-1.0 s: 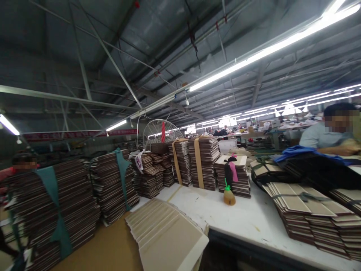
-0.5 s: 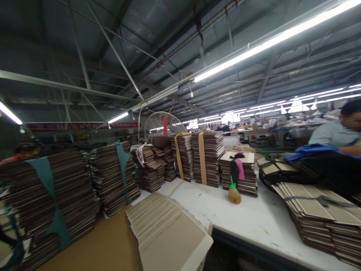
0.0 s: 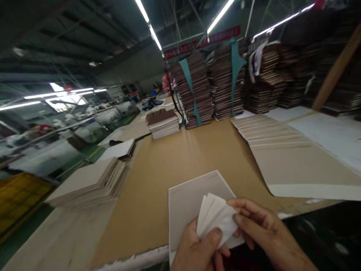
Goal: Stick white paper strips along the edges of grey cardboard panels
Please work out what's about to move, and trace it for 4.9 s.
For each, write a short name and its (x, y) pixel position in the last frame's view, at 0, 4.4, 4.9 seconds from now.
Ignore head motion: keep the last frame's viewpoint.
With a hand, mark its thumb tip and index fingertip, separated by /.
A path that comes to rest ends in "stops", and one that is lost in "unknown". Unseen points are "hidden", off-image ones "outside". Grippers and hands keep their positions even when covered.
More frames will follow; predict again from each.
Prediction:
white paper strip: (227, 221) (201, 192) (201, 192)
right hand: (234, 207)/(225, 210) (215, 173)/(222, 171) (215, 173)/(222, 170)

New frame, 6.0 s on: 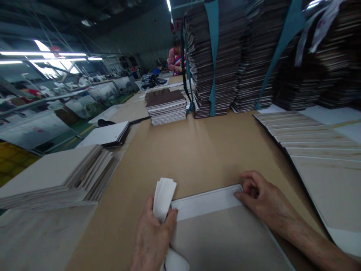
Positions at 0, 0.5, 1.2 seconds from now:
bundle of white paper strips: (163, 200) (164, 199) (150, 206)
left hand: (174, 205)/(165, 201) (172, 207)/(163, 198) (163, 211)/(159, 208)
right hand: (239, 191)/(240, 179) (239, 191)/(240, 180) (240, 207)/(231, 204)

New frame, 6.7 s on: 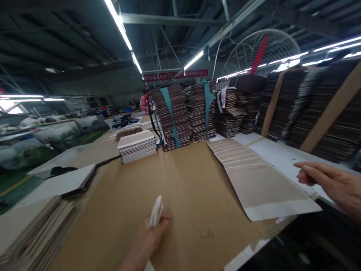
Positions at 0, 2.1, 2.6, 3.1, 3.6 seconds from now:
bundle of white paper strips: (156, 213) outside outside outside outside
left hand: (170, 215)/(166, 219) outside outside outside outside

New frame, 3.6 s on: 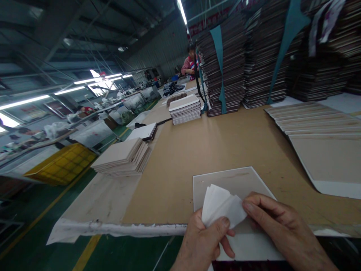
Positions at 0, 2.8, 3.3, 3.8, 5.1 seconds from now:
bundle of white paper strips: (214, 208) (190, 173) (190, 174) (188, 173) hidden
white paper strip: (232, 212) (218, 173) (219, 172) (221, 176) (220, 181)
left hand: (229, 216)/(229, 226) (197, 182)/(192, 178) (196, 182)/(192, 178) (196, 177)/(191, 175) unknown

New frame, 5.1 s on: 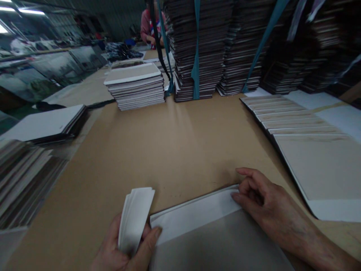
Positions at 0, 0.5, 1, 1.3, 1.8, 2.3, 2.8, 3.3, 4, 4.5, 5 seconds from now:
bundle of white paper strips: hidden hidden hidden (132, 216) (178, 259) (175, 259) outside outside outside stops
white paper strip: (196, 215) (197, 214) (197, 211) (203, 217) (204, 230) stops
right hand: (237, 191)/(235, 175) (239, 192)/(237, 174) (239, 193)/(234, 173) (250, 188)/(245, 169) (217, 263)/(211, 210) (238, 229)/(237, 191) (259, 213)/(249, 212) (263, 209)/(252, 215) (262, 206)/(251, 212) (244, 192)/(233, 186) (240, 195)/(239, 195)

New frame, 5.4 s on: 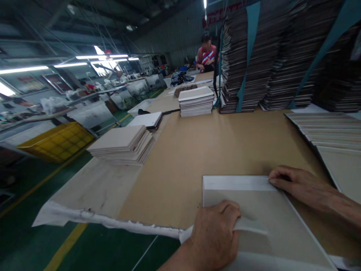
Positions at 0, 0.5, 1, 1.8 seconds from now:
bundle of white paper strips: (246, 225) (248, 226) (245, 213) (246, 218)
left hand: (232, 231)/(241, 219) (235, 232)/(240, 218) (234, 230)/(235, 202) (236, 229)/(236, 207)

